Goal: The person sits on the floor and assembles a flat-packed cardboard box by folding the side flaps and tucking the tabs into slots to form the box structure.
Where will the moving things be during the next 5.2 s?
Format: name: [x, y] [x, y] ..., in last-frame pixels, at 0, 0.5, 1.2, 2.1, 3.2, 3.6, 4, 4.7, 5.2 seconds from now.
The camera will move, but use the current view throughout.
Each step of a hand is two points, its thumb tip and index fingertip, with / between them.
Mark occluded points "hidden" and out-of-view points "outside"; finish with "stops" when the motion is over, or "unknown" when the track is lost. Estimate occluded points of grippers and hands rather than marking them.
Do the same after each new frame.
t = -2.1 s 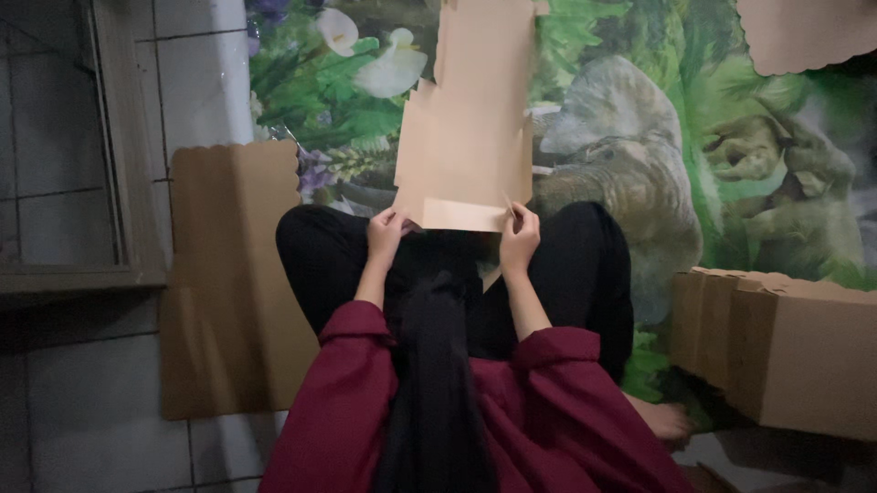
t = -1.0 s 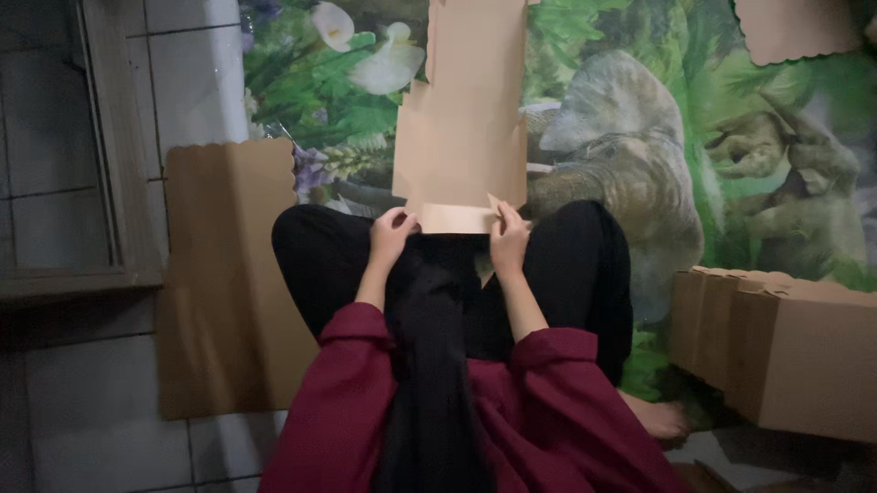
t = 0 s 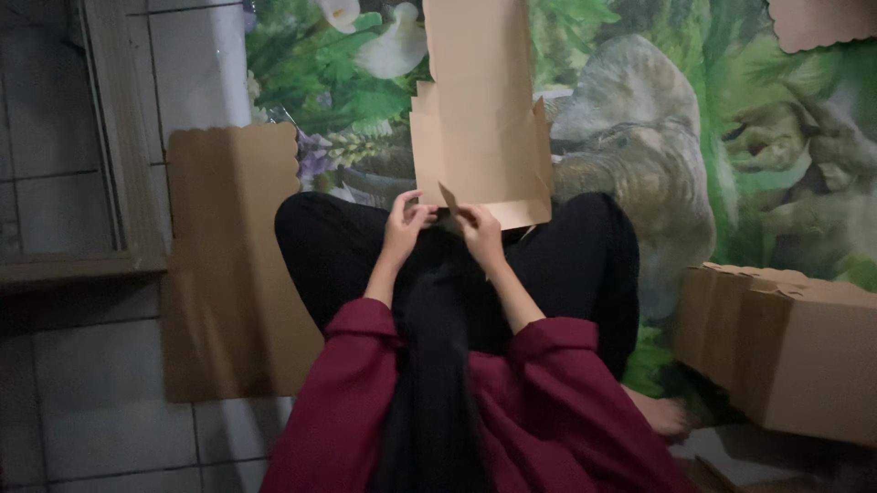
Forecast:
brown scalloped cardboard box blank: [480, 104] [476, 99] [459, 97] [457, 97] [438, 108] [426, 109] stops
left hand: [425, 208]/[421, 193] [453, 206]/[435, 172] [469, 199]/[449, 194] [467, 205]/[446, 195] [442, 209]/[425, 193] [398, 212]/[389, 198] [480, 210]/[475, 202] [473, 210]/[470, 202] [497, 201]/[487, 190]
right hand: [455, 218]/[455, 206] [467, 212]/[470, 203] [475, 214]/[475, 209] [473, 212]/[475, 201] [536, 200]/[561, 179] [509, 201]/[515, 195] [488, 223]/[492, 223] [491, 223]/[493, 218] [504, 214]/[500, 211]

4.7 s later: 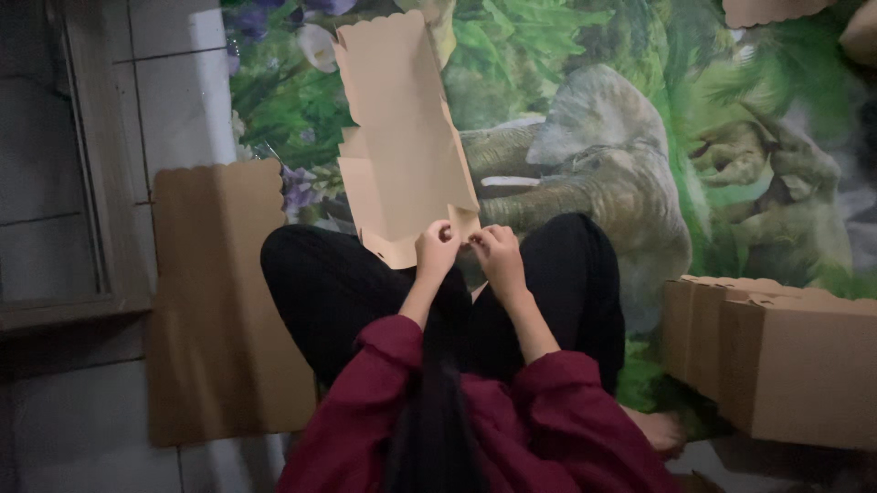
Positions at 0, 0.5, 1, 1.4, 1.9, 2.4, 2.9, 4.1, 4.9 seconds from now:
brown scalloped cardboard box blank: [400, 138] [401, 136] [403, 137] [409, 132] [414, 132] [411, 134] [409, 136] [406, 138] [420, 147]
left hand: [454, 234]/[452, 226] [477, 224]/[468, 214] [469, 234]/[481, 205] [489, 207]/[492, 197] [495, 205]/[498, 206] [506, 206]/[500, 207] [500, 205]/[497, 207] [502, 214]/[496, 215] [383, 213]/[352, 191]
right hand: [472, 246]/[473, 241] [485, 237]/[480, 234] [488, 231]/[494, 223] [501, 232]/[502, 223] [510, 225]/[512, 219] [515, 224]/[513, 215] [513, 225]/[511, 214] [508, 224]/[504, 217] [518, 228]/[519, 220]

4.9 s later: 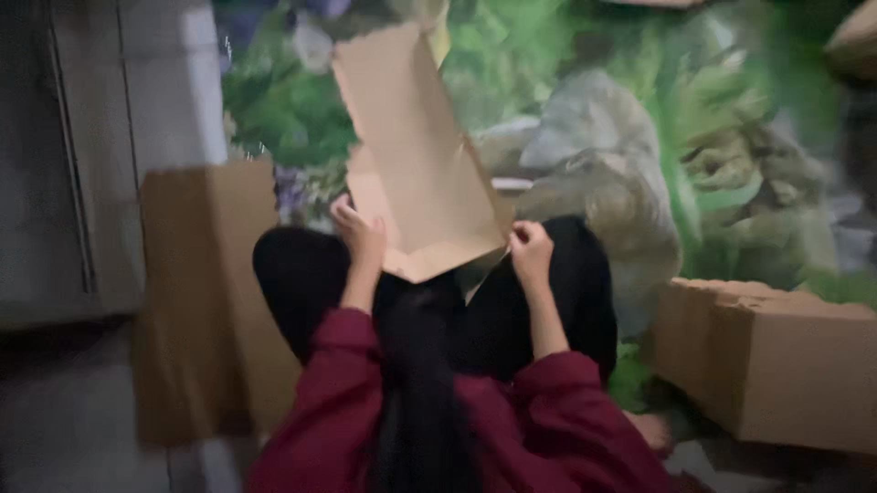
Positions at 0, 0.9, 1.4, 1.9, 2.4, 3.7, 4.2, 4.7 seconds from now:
left hand: [378, 219]/[346, 196] [379, 236]/[373, 223] [395, 242]/[382, 234] [404, 237]/[385, 226] [404, 235]/[388, 229] [413, 239]/[400, 227] [401, 232]/[393, 237] [397, 228]/[394, 232]
right hand: [512, 235]/[513, 226] [411, 263]/[422, 265] [416, 226]/[427, 228] [404, 225]/[416, 230] [403, 240]/[411, 234] [409, 239]/[414, 234] [400, 244]/[402, 242] [401, 241]/[403, 239]

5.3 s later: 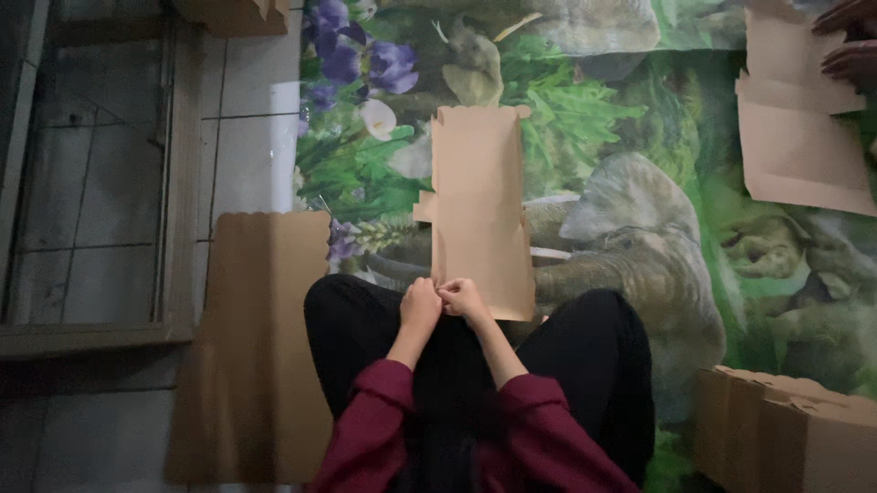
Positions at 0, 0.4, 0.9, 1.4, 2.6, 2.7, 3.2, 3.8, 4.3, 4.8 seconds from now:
left hand: [432, 292]/[431, 293] [428, 292]/[426, 290] [434, 289]/[423, 287] [430, 288]/[427, 292] [519, 327]/[510, 311] [525, 341]/[516, 321] [501, 308]/[498, 301] [500, 308]/[498, 300] [501, 309]/[496, 301] [491, 298]/[490, 290]
right hand: [434, 295]/[437, 291] [434, 292]/[438, 290] [426, 287]/[428, 285] [440, 295]/[434, 292] [532, 294]/[531, 288] [525, 297]/[529, 289] [520, 305]/[522, 295] [506, 301]/[517, 294] [497, 297]/[513, 292] [497, 299]/[511, 296]

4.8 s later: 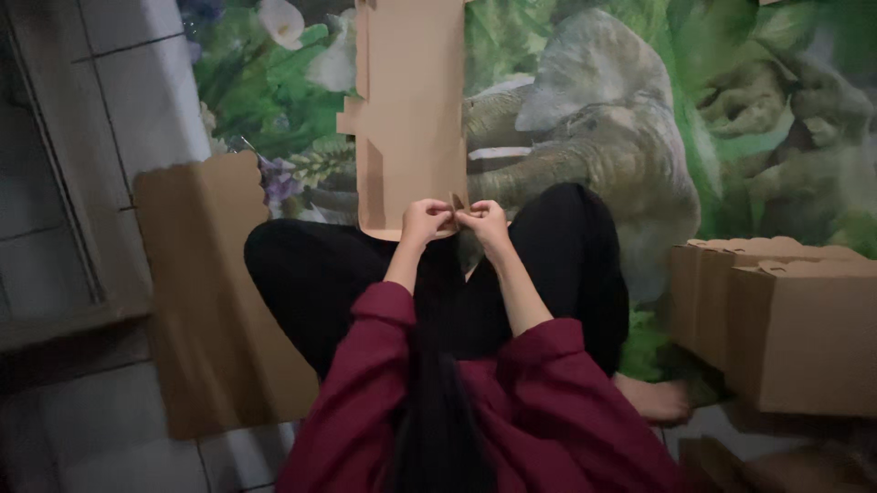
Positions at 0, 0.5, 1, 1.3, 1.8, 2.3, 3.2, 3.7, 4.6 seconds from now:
left hand: [449, 214]/[448, 205] [447, 211]/[446, 203] [452, 210]/[454, 202] [459, 210]/[461, 204] [464, 207]/[464, 202] [465, 207]/[464, 200] [333, 186]/[329, 181] stops
right hand: [456, 214]/[471, 208] [454, 210]/[462, 204] [460, 210]/[467, 203] [458, 206]/[475, 210] [474, 204]/[484, 207] [475, 211]/[481, 214] [463, 209]/[482, 224] [467, 213]/[473, 220] [477, 209]/[484, 201]

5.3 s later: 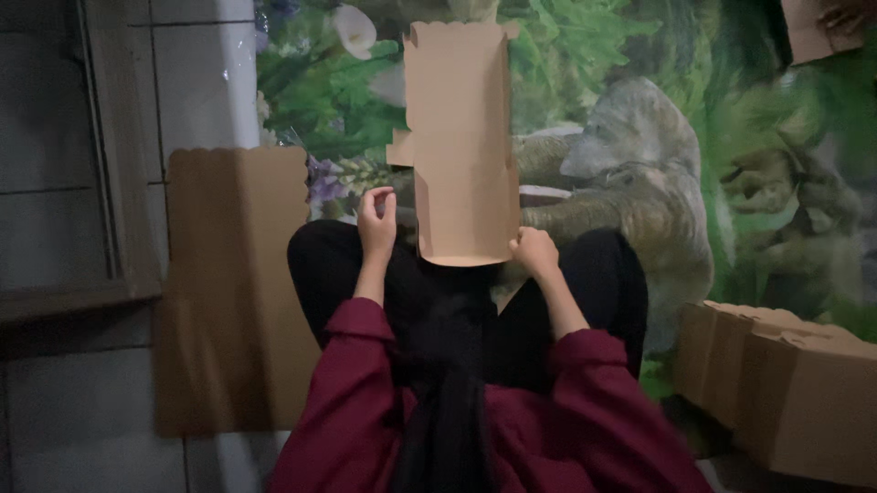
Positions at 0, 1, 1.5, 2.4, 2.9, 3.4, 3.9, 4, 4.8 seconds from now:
brown scalloped cardboard box blank: [462, 144] [470, 142] [474, 127] [448, 147] stops
left hand: [393, 196]/[391, 192] [431, 134]/[430, 137] [427, 155]/[426, 151] [389, 166]/[384, 167] [393, 186]/[385, 183] [397, 185]/[394, 188] [403, 186]/[400, 187] stops
right hand: [513, 245]/[518, 250] [506, 246]/[512, 248] [513, 241]/[517, 246] [513, 246]/[519, 252] [510, 243]/[519, 251] [507, 238]/[519, 248] [518, 171]/[514, 171] [518, 172]/[514, 170] [515, 146]/[522, 142]

